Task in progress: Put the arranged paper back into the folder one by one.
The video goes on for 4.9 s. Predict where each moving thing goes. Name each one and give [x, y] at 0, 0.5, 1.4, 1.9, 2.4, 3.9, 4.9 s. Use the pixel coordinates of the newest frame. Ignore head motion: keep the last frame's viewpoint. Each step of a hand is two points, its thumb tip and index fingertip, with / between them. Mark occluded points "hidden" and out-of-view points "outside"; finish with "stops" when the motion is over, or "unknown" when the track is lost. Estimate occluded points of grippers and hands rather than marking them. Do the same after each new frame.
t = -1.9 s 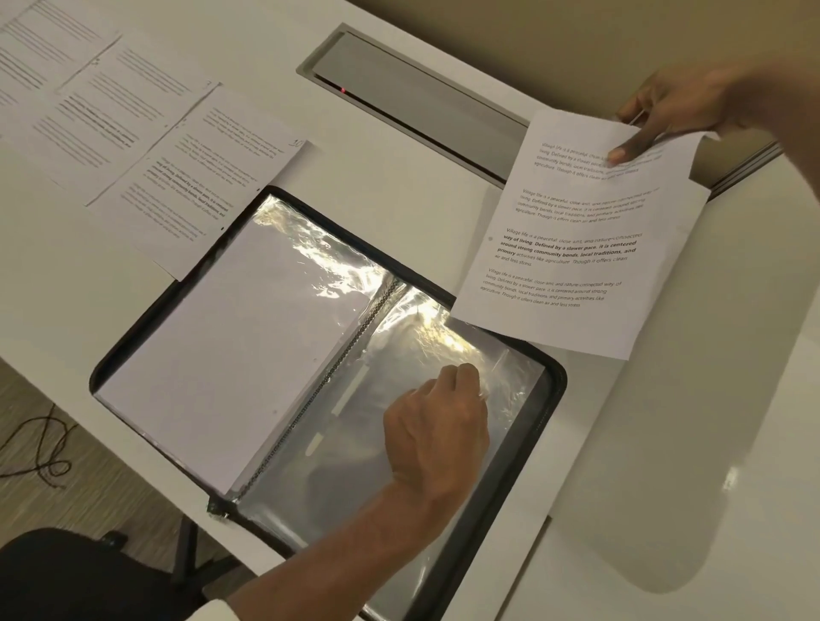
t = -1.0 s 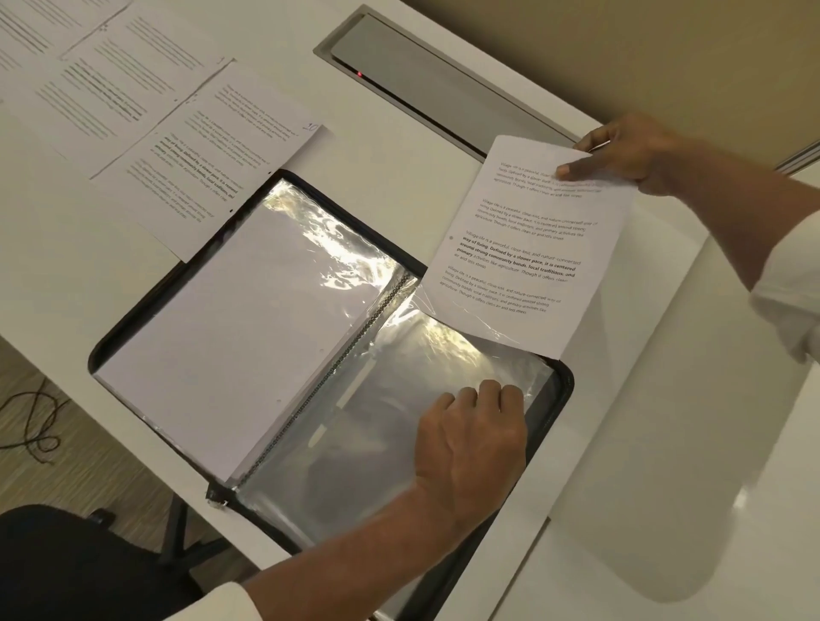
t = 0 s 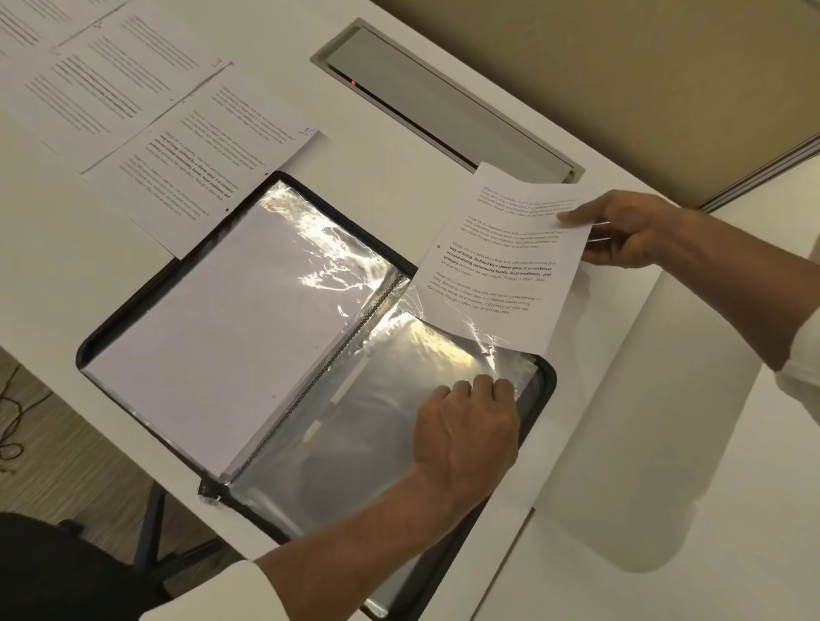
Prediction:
printed paper sheet numbered 6: [502, 260] [500, 268] [501, 277] [489, 295] [468, 306] [418, 389] [391, 422]
left hand: [491, 411]/[491, 415] [497, 412]/[491, 409] [523, 399]/[482, 389] [478, 424]/[442, 353] [447, 259]/[420, 242] [418, 276]/[433, 269] [425, 323]/[436, 300]
right hand: [558, 229]/[562, 222] [549, 275]/[546, 256] [548, 282]/[543, 261] [540, 312]/[532, 297] [529, 335]/[523, 320] [492, 324]/[499, 308] [448, 340]/[470, 316]

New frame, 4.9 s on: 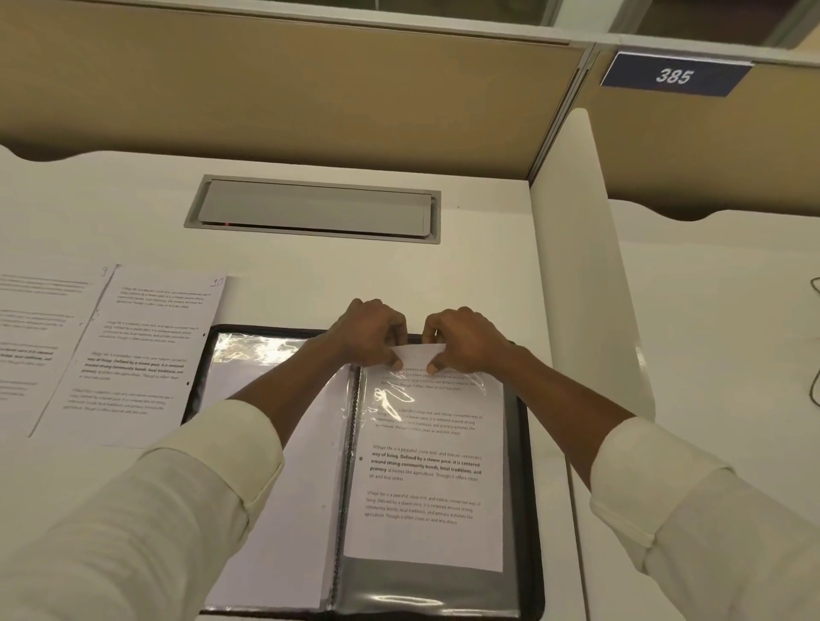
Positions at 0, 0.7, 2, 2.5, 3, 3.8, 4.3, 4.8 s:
printed paper sheet numbered 6: [427, 458] [425, 480] [454, 493] [454, 493] [327, 476] [248, 473] [234, 394] [234, 394]
clear plastic folder sleeve: [432, 474] [432, 474] [432, 474] [432, 474] [325, 468] [255, 463] [238, 389] [238, 389]
left hand: [402, 369]/[399, 347] [391, 353]/[388, 335] [406, 500]/[362, 454] [463, 507]/[406, 476] [290, 531]/[301, 551] [178, 520]/[152, 537] [91, 526]/[74, 554] outside
right hand: [426, 371]/[430, 343] [431, 369]/[427, 360] [454, 368]/[481, 328] [461, 544]/[460, 485] outside/[363, 553] [224, 571]/[268, 524] unknown

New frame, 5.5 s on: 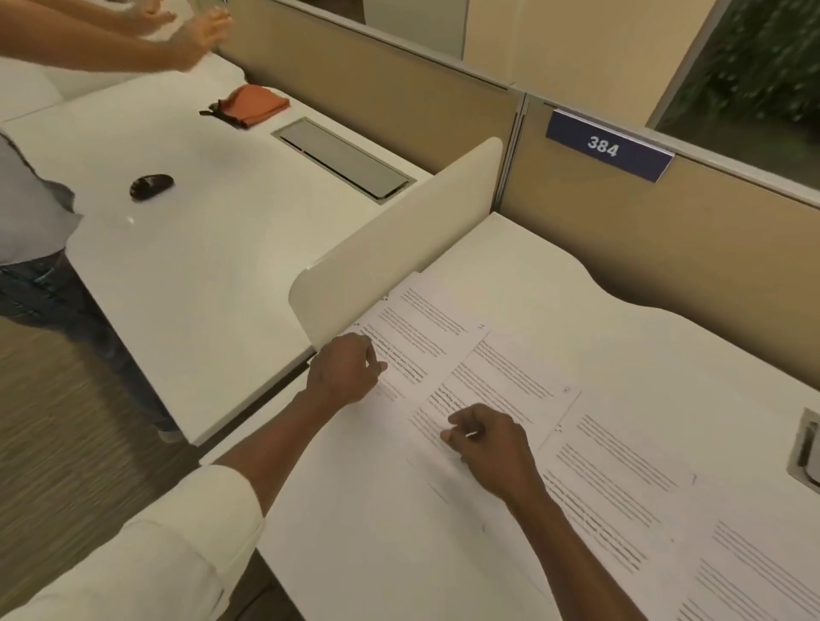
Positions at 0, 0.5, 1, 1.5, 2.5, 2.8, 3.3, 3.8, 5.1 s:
printed paper sheet numbered 7: [404, 348] [405, 350] [404, 357] [416, 358] outside outside outside outside outside
left hand: [385, 363]/[369, 364] [397, 352]/[369, 318] [408, 357]/[371, 322] [406, 328]/[368, 328] [611, 580]/[591, 581] outside outside outside outside
right hand: [441, 433]/[450, 427] [445, 365]/[465, 368] [429, 367]/[441, 376] [455, 373]/[457, 383] outside outside outside outside outside

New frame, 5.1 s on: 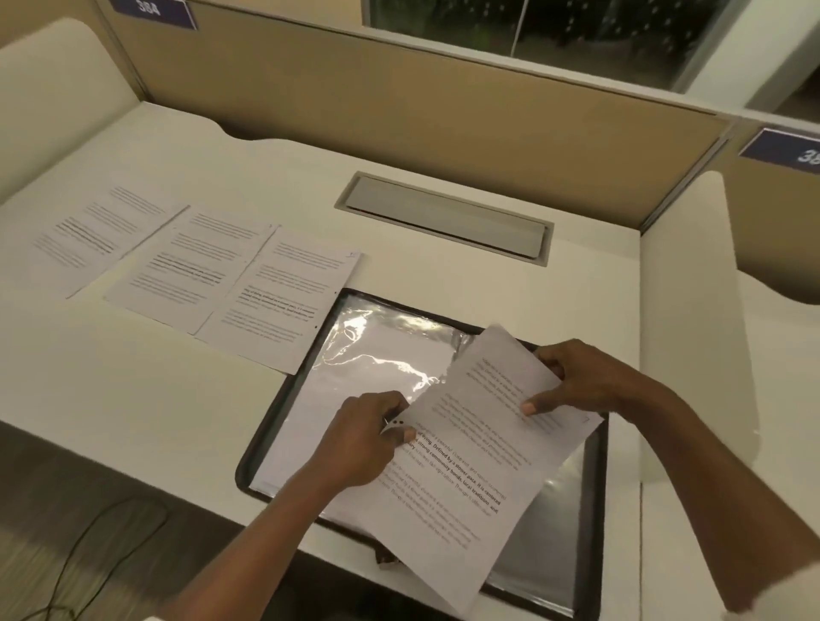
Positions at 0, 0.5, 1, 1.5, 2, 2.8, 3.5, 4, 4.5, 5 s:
printed paper sheet numbered 7: [464, 461] [558, 358] [592, 292] [602, 262] [584, 277] [584, 264] [540, 278] [545, 271] [521, 282] [529, 304]
left hand: [413, 424]/[408, 424] [466, 423]/[452, 425] [600, 440]/[532, 408] [576, 437]/[558, 425] [544, 395]/[545, 416] [564, 418]/[558, 420] [570, 436]/[570, 429] [575, 449]/[571, 423] [596, 464]/[582, 433] [549, 379]/[518, 376]
right hand: [521, 412]/[523, 386] [592, 311]/[595, 299] [619, 254]/[626, 240] [632, 221]/[627, 210] [609, 235]/[602, 225] [601, 216]/[588, 208] [550, 234]/[541, 224] [550, 224]/[548, 216] [530, 242]/[529, 231] [544, 249]/[548, 243]

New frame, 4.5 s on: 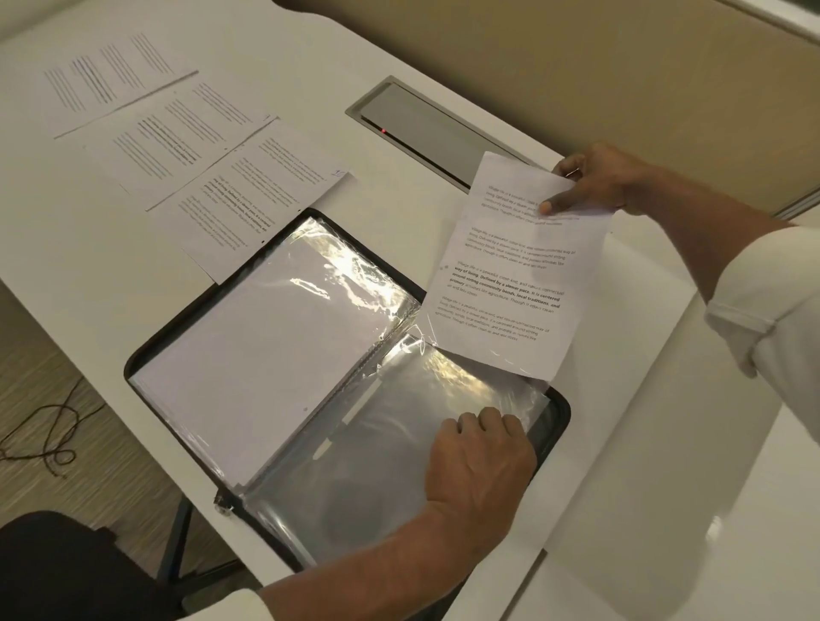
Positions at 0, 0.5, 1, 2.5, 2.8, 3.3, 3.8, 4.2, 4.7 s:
printed paper sheet numbered 7: [515, 265] [515, 295] [513, 303] [481, 362] [471, 376] [456, 388] [458, 392] [467, 387] [460, 393]
left hand: [490, 509]/[483, 469] [476, 392]/[446, 374] [451, 396]/[433, 353] [460, 299]/[454, 279] [477, 270]/[460, 258] [466, 282]/[456, 270] [455, 278]/[459, 273] [455, 280]/[462, 274] [457, 282]/[461, 262]
right hand: [542, 217]/[550, 202] [556, 230]/[571, 225] [559, 270]/[585, 269] [551, 323]/[583, 319] [541, 341]/[583, 317] [537, 353]/[558, 318] [541, 358]/[562, 322] [561, 347]/[594, 314] [545, 357]/[574, 327]

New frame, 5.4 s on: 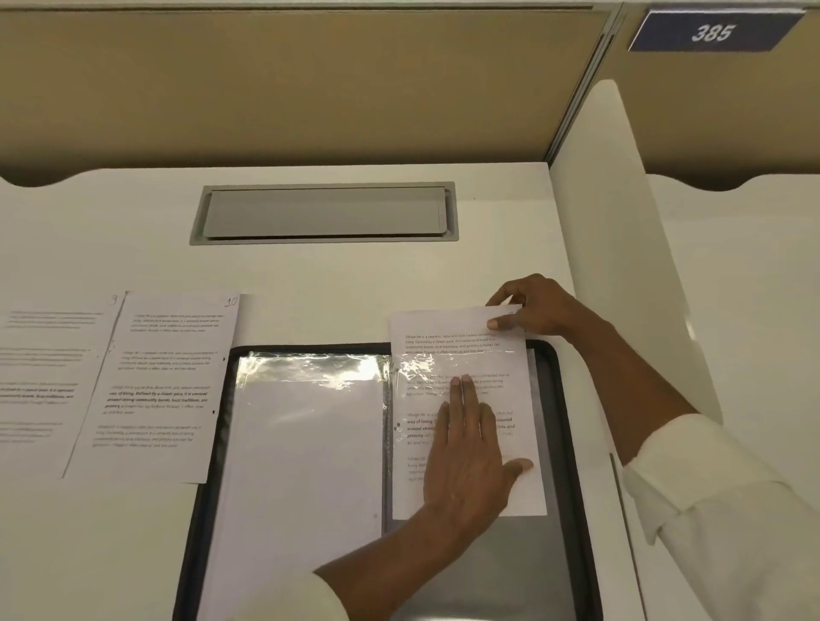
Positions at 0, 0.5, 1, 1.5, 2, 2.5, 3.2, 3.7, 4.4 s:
printed paper sheet numbered 7: [465, 407] [466, 418] [468, 446] [468, 464] [471, 481] [471, 492] [472, 498] [473, 500] [466, 509]
left hand: [526, 461]/[475, 396] [528, 485]/[480, 412] [534, 518]/[486, 442] [531, 520]/[483, 448] [527, 522]/[482, 453] [531, 527]/[486, 453] [548, 564]/[499, 481] [551, 571]/[501, 487] [509, 545]/[481, 484]
right hand: [488, 325]/[492, 309] [445, 324]/[434, 315] [444, 350]/[439, 340] [428, 371]/[422, 352] [425, 383]/[422, 353] [435, 401]/[421, 359] [484, 402]/[470, 357] [488, 396]/[471, 360] [492, 418]/[541, 361]

